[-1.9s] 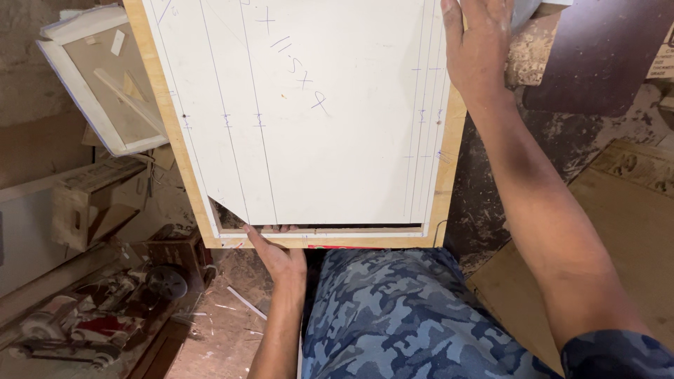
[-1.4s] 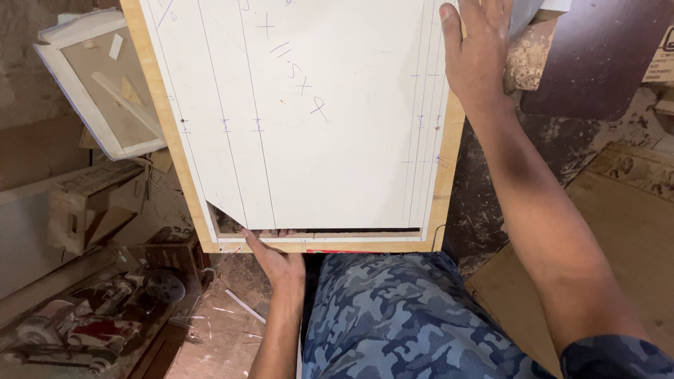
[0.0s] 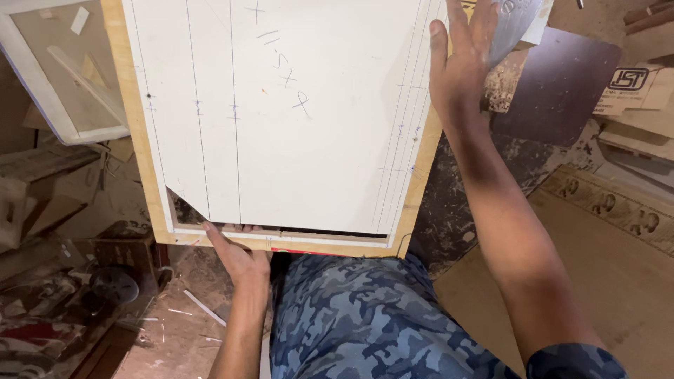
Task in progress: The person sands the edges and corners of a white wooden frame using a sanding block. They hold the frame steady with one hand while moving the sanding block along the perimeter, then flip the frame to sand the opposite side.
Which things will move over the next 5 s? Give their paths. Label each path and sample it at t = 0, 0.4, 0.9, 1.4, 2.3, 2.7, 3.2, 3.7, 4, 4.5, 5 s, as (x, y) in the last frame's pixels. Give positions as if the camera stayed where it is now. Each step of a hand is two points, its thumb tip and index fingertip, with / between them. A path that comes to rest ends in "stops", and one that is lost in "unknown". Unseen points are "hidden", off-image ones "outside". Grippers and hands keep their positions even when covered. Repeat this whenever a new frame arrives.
wooden frame with marked white panel: (293, 99) (296, 99) (296, 100) (289, 98) (286, 92) (285, 91) (283, 88) (281, 87) (281, 85) stops
left hand: (204, 227)/(221, 212) (209, 226)/(224, 210) (209, 226)/(221, 214) (199, 224)/(224, 210) (198, 223)/(215, 210) (201, 223)/(218, 209) (199, 221)/(216, 206) (195, 219)/(215, 204) (196, 219)/(214, 204) (197, 219)/(219, 203) (194, 218)/(213, 201)
right hand: (435, 31)/outside (440, 27)/outside (436, 26)/(449, 1) (436, 23)/outside (435, 19)/outside (437, 12)/outside (437, 9)/outside (438, 10)/outside (442, 9)/outside (442, 9)/outside (444, 5)/outside

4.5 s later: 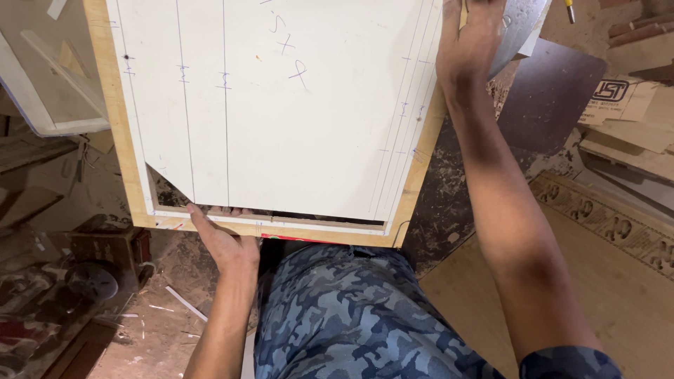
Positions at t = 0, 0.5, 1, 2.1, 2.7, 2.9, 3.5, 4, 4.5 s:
wooden frame with marked white panel: (284, 68) (283, 65) (285, 63) (285, 58) (283, 54) (285, 51) (287, 48) (283, 43) (287, 40)
left hand: (187, 209)/(209, 193) (184, 207)/(203, 191) (187, 205)/(202, 191) (187, 204)/(208, 189) (182, 201)/(205, 184) (185, 201)/(210, 183) (187, 201)/(206, 182) stops
right hand: (451, 0)/outside outside outside outside outside outside outside outside outside

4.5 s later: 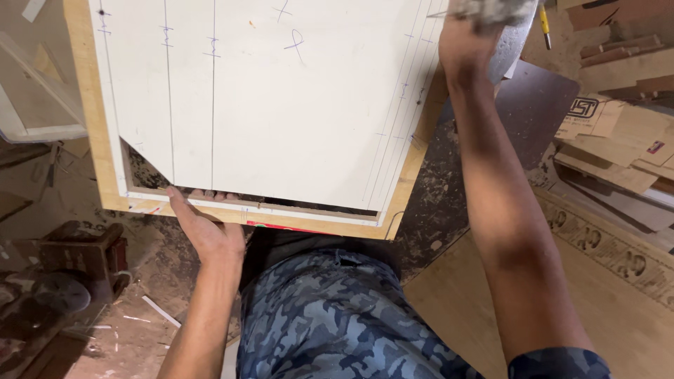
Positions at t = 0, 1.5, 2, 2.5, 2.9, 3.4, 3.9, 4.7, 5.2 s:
wooden frame with marked white panel: (280, 40) (269, 32) (268, 24) (263, 24) (269, 25) (264, 17) stops
left hand: (168, 192)/(192, 175) (155, 186)/(189, 171) (150, 182)/(183, 169) (149, 186)/(182, 167) (154, 186)/(183, 164) (142, 179)/(173, 165) (150, 182)/(183, 163) stops
right hand: (458, 11)/outside (465, 8)/outside (464, 5)/outside (465, 3)/outside (466, 1)/outside outside outside stops

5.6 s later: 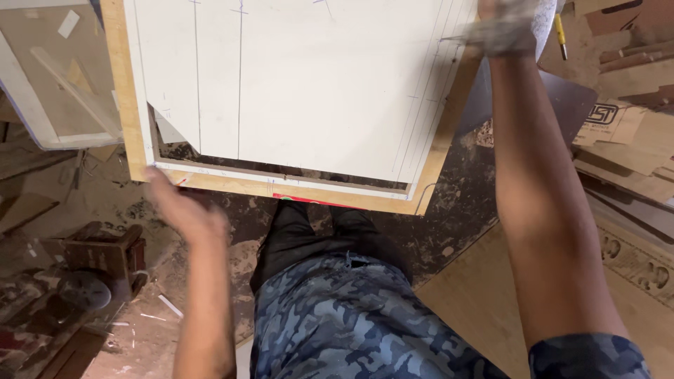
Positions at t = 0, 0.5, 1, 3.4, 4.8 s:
wooden frame with marked white panel: (304, 5) (323, 46) (330, 113) (395, 96) (395, 94)
left hand: (146, 170)/(140, 170) (177, 145)/(181, 159) (198, 195)/(199, 204) outside outside

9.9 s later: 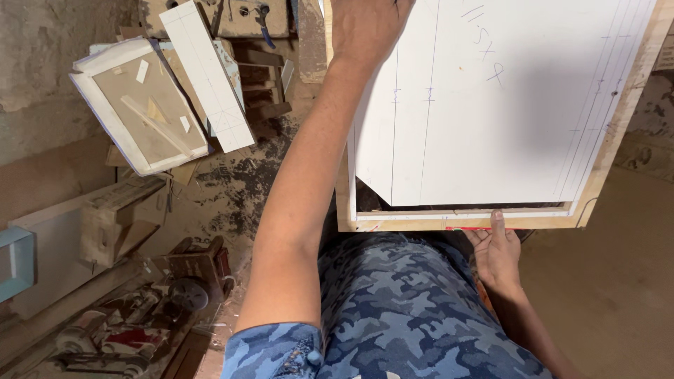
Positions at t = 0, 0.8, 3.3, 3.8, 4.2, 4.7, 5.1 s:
wooden frame with marked white panel: (493, 74) (493, 72) (506, 61) (507, 54) (497, 47) (487, 51) (516, 31)
right hand: (499, 213)/(486, 215) (498, 213)/(484, 214) (511, 204)/(498, 206) (508, 201)/(496, 200) (501, 204)/(489, 199) (506, 149)/(497, 150) (515, 125)/(504, 127)

